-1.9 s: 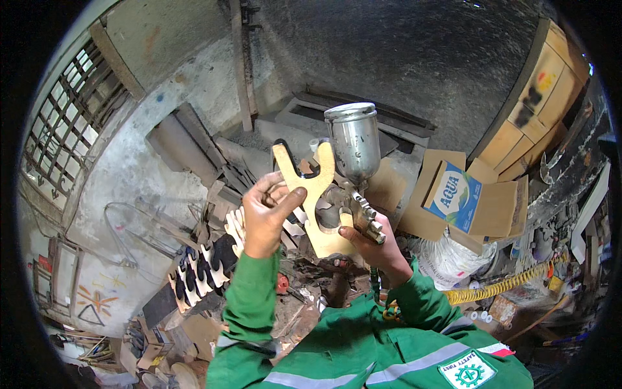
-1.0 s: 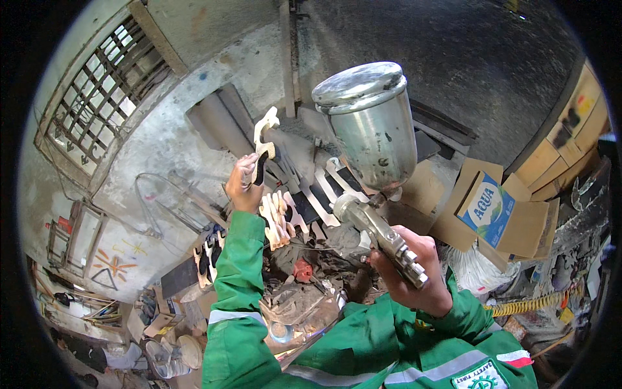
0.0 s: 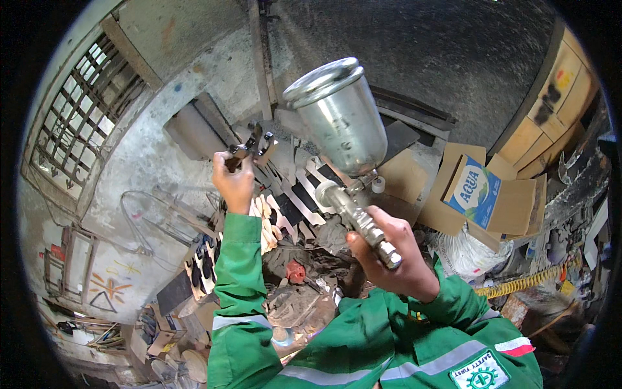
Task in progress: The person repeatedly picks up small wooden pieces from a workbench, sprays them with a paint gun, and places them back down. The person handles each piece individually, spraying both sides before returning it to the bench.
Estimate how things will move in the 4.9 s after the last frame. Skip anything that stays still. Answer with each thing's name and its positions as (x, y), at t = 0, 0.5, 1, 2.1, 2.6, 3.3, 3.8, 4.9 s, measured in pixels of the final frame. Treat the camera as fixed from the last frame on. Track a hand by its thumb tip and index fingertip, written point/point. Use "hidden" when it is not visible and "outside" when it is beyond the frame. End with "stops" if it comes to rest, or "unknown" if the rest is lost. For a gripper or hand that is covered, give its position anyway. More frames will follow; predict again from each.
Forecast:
metal paint spray gun: (348, 167) (366, 160) (409, 126) (385, 147) (318, 170) (396, 144) (372, 112) (377, 127)
notched wooden cutout: (253, 148) (234, 149) (230, 152) (237, 160) (227, 163) (212, 313) (184, 284) (183, 285)
left hand: (248, 155)/(237, 156) (215, 171)/(205, 176) (214, 178)/(208, 176) (218, 168)/(216, 170) (228, 157)/(219, 166) (191, 317)/(194, 319) (181, 281)/(179, 283) (271, 261)/(293, 267)
right hand: (354, 234)/(360, 230) (373, 235)/(380, 232) (401, 192)/(393, 187) (372, 222)/(368, 209) (328, 235)/(335, 232) (410, 162)/(407, 161) (365, 137)/(378, 131) (378, 150)/(387, 153)

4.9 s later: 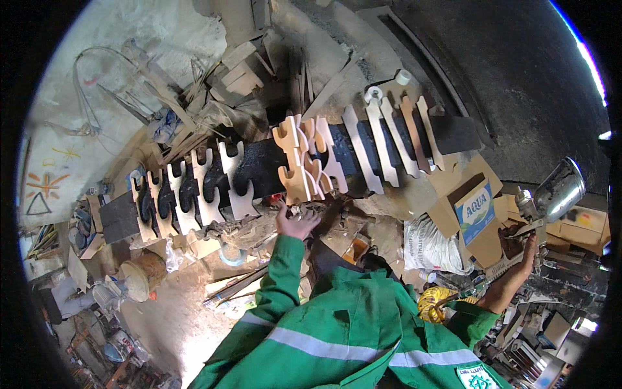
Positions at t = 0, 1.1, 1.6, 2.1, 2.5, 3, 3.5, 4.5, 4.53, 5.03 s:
metal paint spray gun: (539, 212) (539, 250) (539, 251) (536, 257) (544, 256) (552, 256) (548, 253) (557, 256) (558, 255) (563, 221)
stack of wooden cutouts: (307, 159) (307, 153) (301, 154) (296, 159) (371, 140) (458, 128) (445, 121) (464, 134) stops
notched wooden cutout: hidden hidden hidden hidden hidden hidden (436, 122) (519, 113) (521, 108) (394, 16)
left hand: (281, 201)/(300, 209) (306, 178)/(314, 173) (306, 175)/(311, 172) (298, 186)/(293, 180) (361, 178)/(356, 167) (461, 136)/(453, 139) (446, 131)/(439, 135) (500, 116)/(498, 106) (500, 110)/(498, 103) (341, 23)/(349, 23)
right hand: (533, 240)/(523, 227) (530, 268)/(523, 254) (529, 270)/(520, 257) (528, 275)/(521, 261) (532, 275)/(527, 262) (542, 274)/(538, 264) (539, 270)/(535, 261) (546, 279)/(541, 264) (546, 280)/(541, 264) (527, 261)/(531, 249)

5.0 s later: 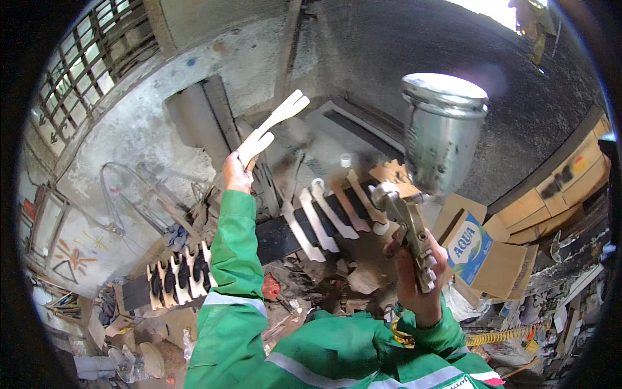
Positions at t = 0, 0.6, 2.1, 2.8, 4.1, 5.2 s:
metal paint spray gun: (428, 183) (370, 170) (337, 208) (408, 189) (379, 172) (342, 213)
notched wooden cutout: (270, 124) (235, 139) (219, 161) (243, 181) (240, 171) (239, 171)
left hand: (237, 147)/(245, 144) (201, 164)/(209, 160) (189, 168)/(194, 167) (222, 189)/(216, 184) (222, 201)/(218, 194) (228, 175)/(228, 163)
right hand: (391, 251)/(399, 236) (336, 235)/(340, 233) (338, 287)/(335, 272) (389, 273)/(382, 266) (356, 232)/(359, 230) (340, 262)/(341, 251)

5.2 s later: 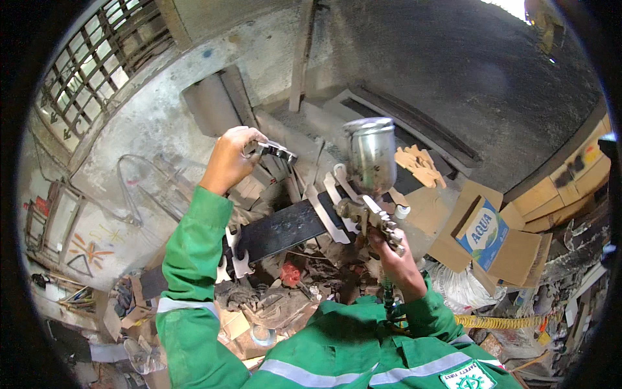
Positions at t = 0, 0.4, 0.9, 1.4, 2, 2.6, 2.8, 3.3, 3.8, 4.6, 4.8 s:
metal paint spray gun: (372, 190) (369, 167) (366, 164) (345, 169) (395, 162) (424, 153) (371, 164) (400, 157) (443, 184) (428, 195) (432, 195)
notched wooden cutout: (271, 150) (244, 135) (257, 135) (271, 137) (242, 138) (249, 143) (264, 141) (262, 154) (255, 238) (255, 247) (256, 238)
left hand: (260, 154)/(260, 141) (237, 157)/(228, 159) (254, 146)/(243, 149) (269, 144)/(258, 145) (213, 159)/(204, 164) (240, 174)/(241, 171) (255, 170)/(258, 168) (245, 183)/(249, 182) (246, 218)/(243, 225) (251, 231)/(243, 233) (244, 229)/(234, 231)
right hand: (371, 236)/(371, 227) (358, 246)/(358, 230) (355, 232)/(353, 224) (339, 230)/(344, 223) (391, 236)/(397, 221) (393, 242)/(393, 227) (365, 244)/(368, 241) (379, 238)/(383, 227) (443, 226)/(430, 217) (427, 236)/(416, 232) (427, 239)/(417, 233)

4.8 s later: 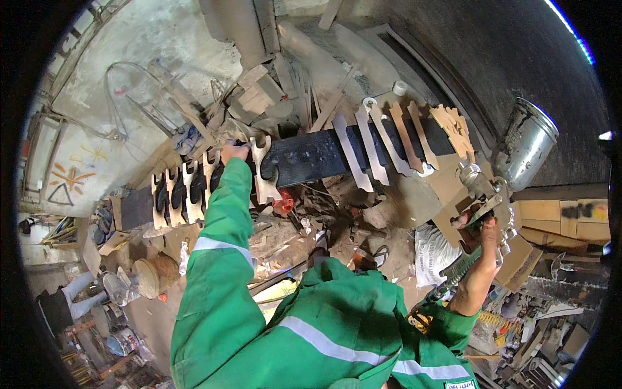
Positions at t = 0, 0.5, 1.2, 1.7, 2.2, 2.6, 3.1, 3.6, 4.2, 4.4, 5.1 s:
metal paint spray gun: (505, 180) (519, 207) (533, 224) (527, 213) (534, 223) (510, 163) (498, 113) (428, 97) (422, 120) (459, 135) (464, 148)
notched wooden cutout: hidden hidden hidden hidden (386, 159) (311, 218) (255, 53) (282, 42) (287, 49) (259, 59) (246, 57)
left hand: (249, 145)/(236, 145) (380, 156)/(384, 154) (458, 138)/(460, 133) (468, 252)/(471, 252) (422, 180)/(421, 181) (288, 189)/(291, 185) (224, 86)/(230, 82) (240, 64)/(246, 63) (238, 67)/(239, 64) (212, 71)/(214, 74) (210, 77)/(216, 75)
right hand: (489, 222)/(476, 209) (495, 232)/(487, 221) (516, 220)/(512, 222) (510, 211)/(507, 214) (509, 223)/(507, 220) (506, 197)/(495, 181) (473, 174)/(466, 158) (411, 164)/(414, 158) (411, 203)/(406, 187) (445, 220)/(443, 197) (448, 242)/(450, 220)

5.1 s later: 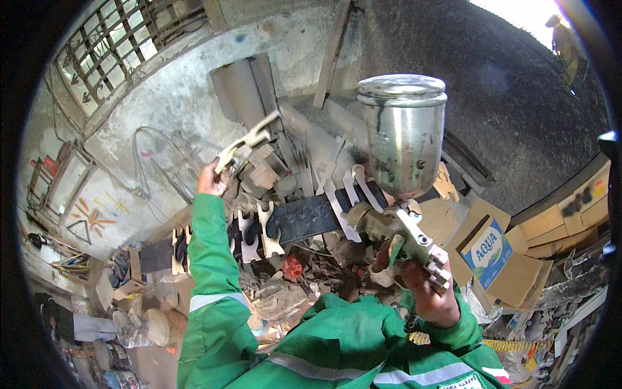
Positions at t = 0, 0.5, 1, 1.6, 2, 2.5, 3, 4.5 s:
metal paint spray gun: (404, 190) (453, 174) (412, 180) (414, 172) (419, 167) (400, 174) (398, 185) (409, 167)
notched wooden cutout: (247, 141) (269, 154) (266, 158) (273, 144) (277, 149) (349, 179) (340, 191) (289, 146)
left hand: (219, 157)/(224, 156) (245, 162)/(240, 157) (240, 158)/(236, 160) (236, 171)/(236, 163) (238, 175)/(238, 170) (353, 238)/(350, 215) (321, 171)/(318, 156) (284, 147)/(270, 148)
right hand: (405, 272)/(404, 253) (434, 252)/(425, 238) (411, 250)/(410, 240) (400, 239)/(402, 228) (402, 224)/(404, 222) (374, 226)/(380, 206) (378, 238)/(380, 224) (388, 242)/(390, 227)

